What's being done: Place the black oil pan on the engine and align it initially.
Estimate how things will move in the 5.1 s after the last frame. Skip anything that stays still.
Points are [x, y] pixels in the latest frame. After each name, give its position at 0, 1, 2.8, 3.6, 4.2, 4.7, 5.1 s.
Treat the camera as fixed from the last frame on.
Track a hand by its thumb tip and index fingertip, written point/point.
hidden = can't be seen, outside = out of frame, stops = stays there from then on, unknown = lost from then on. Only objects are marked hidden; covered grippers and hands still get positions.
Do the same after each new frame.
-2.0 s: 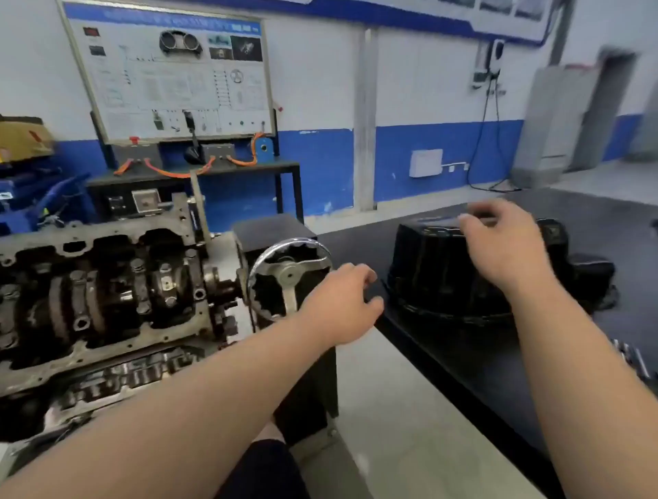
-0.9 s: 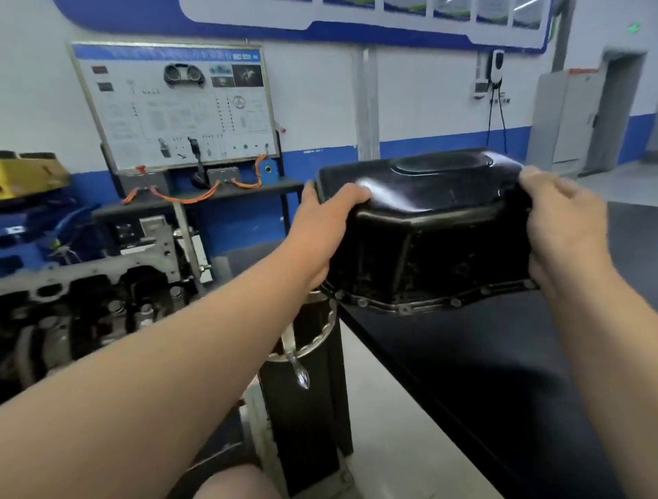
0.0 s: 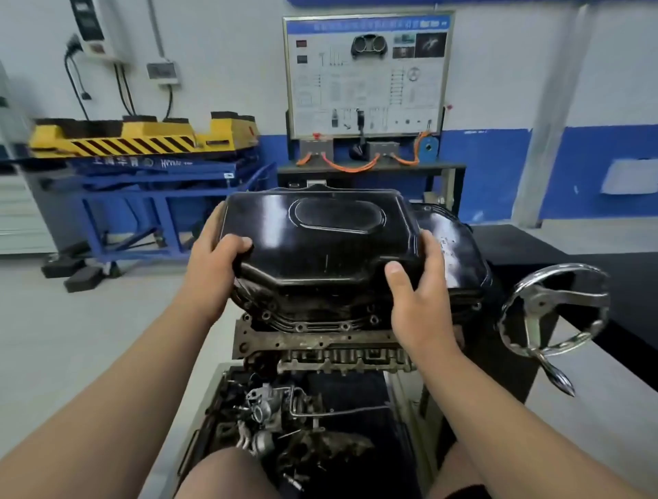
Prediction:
black oil pan: [344, 252] [358, 280] hidden [359, 286] stops
bunch of metal bolts: hidden hidden hidden outside [464, 453] [477, 377] [505, 390]
left hand: [245, 245]/[244, 202] [382, 264]/[341, 220] unknown
right hand: [388, 265]/[418, 229] [383, 301]/[413, 251] unknown

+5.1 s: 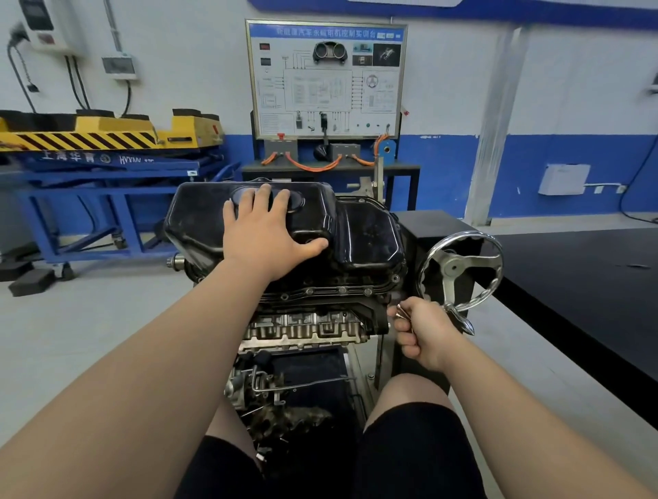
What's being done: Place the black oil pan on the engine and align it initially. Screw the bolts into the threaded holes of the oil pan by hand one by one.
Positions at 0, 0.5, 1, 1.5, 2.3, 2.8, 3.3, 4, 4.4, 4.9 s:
black oil pan: [291, 240] [290, 244] [287, 236] [283, 227] [264, 233] [261, 240] [262, 245] [257, 239] stops
bunch of metal bolts: [402, 313] [419, 311] [425, 282] [389, 198] [330, 180] [321, 183] [321, 190] [312, 180] [218, 174] [195, 163]
left hand: [326, 239]/[284, 188] [321, 246]/[274, 191] [322, 233]/[274, 183] [318, 226]/[273, 175] [198, 205]/[156, 197] [190, 212]/[146, 205] [191, 219]/[149, 213] [277, 194]/[279, 210] [162, 176]/[199, 184] [149, 182]/[197, 186]
right hand: [402, 306]/[388, 314] [417, 299]/[409, 312] [426, 276]/[414, 283] [388, 197]/[377, 210] [326, 184]/[312, 192] [316, 185]/[305, 196] [316, 190]/[309, 203] [317, 154]/[299, 161] [224, 149]/[204, 153] [192, 144]/[172, 159]

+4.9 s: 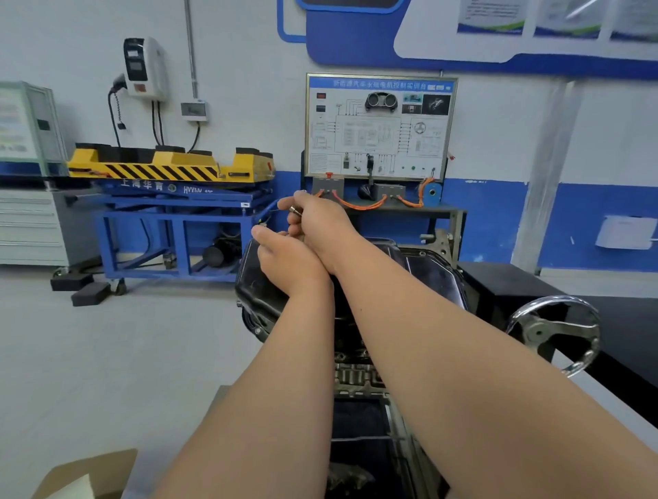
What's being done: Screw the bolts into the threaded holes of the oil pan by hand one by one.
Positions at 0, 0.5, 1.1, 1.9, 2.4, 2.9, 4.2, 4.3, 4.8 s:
black oil pan: [352, 288] [352, 288] [362, 298] [364, 297] [369, 295] [365, 294] stops
metal bolt: hidden [368, 202] [418, 271] [470, 343] [469, 339] [473, 295] [469, 341] [467, 341] [462, 345]
left hand: [255, 229]/[292, 233] [314, 217]/[329, 240] [388, 260]/[396, 244] [397, 258]/[391, 257] [392, 253]/[383, 255] [387, 252]/[380, 256] [388, 258]/[385, 263] stops
right hand: [295, 195]/[278, 209] [353, 211]/[341, 207] [491, 321]/[486, 340] [480, 342]/[471, 339] [475, 338]/[475, 333] [483, 300]/[471, 306] [470, 339]/[466, 341] [467, 339]/[463, 338] [464, 344]/[462, 344]

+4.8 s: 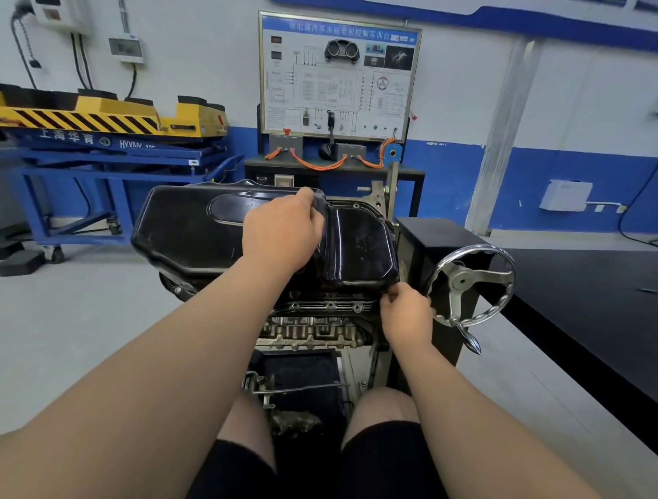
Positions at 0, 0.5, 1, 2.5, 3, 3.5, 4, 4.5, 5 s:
left hand: [309, 204]/[304, 207] [309, 203]/[304, 207] [261, 160]/[287, 182] [319, 194]/[308, 200] stops
right hand: [390, 293]/[389, 293] [408, 320]/[401, 320] [289, 202]/[273, 181] [396, 289]/[392, 288] [392, 292]/[393, 297] [387, 289]/[397, 295] [395, 291]/[392, 299] [386, 289]/[396, 295] [396, 289]/[395, 299]

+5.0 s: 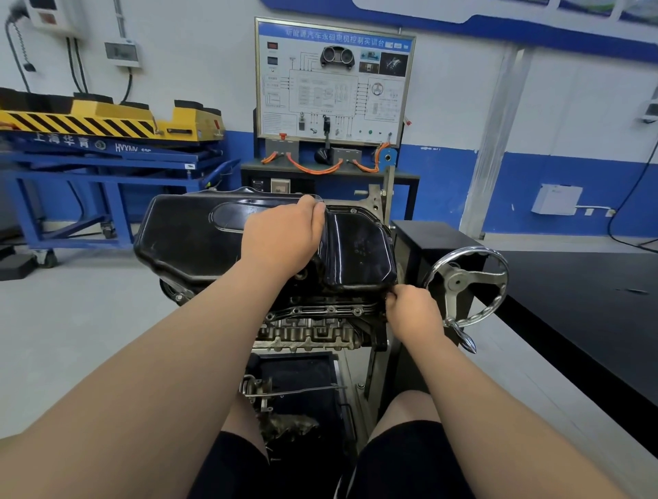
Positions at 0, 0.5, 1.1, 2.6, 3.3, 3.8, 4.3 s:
metal bolt: [391, 292] [392, 293] [411, 269] [399, 263] [401, 242] [395, 241] [395, 253]
left hand: [318, 201]/[305, 207] [320, 203]/[310, 211] [315, 196]/[302, 214] [314, 202]/[301, 221] [309, 184]/[301, 204] [315, 177]/[304, 200] [318, 184]/[310, 206]
right hand: [393, 290]/[392, 300] [392, 293]/[385, 291] [419, 265]/[411, 271] [406, 261]/[396, 259] [407, 241]/[401, 237] [403, 243]/[391, 240] [402, 249]/[391, 248]

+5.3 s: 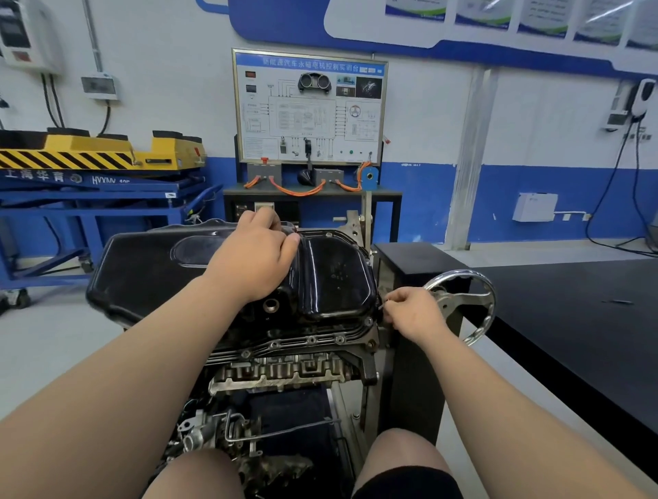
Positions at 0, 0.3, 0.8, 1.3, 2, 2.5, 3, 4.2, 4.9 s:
black oil pan: [242, 290] [243, 293] [242, 305] [241, 288] [243, 279] [243, 280] [245, 279] [241, 286] [236, 292]
metal bolt: [382, 306] [338, 260] [324, 270] [326, 264] [328, 258] [329, 258] [326, 262] [342, 333] [340, 337]
left hand: [296, 231]/[285, 255] [295, 238]/[285, 262] [208, 299]/[191, 327] [217, 278]/[198, 309] [223, 260]/[204, 286] [222, 257]/[206, 283] [223, 258]/[206, 282] [222, 261]/[208, 281] [221, 277]/[208, 294]
right hand: [386, 304]/[378, 305] [341, 251]/[332, 254] [327, 272]/[322, 271] [329, 265]/[326, 264] [331, 257]/[329, 259] [330, 257]/[329, 259] [327, 257]/[326, 259] [343, 325]/[350, 337] [341, 331]/[352, 349]

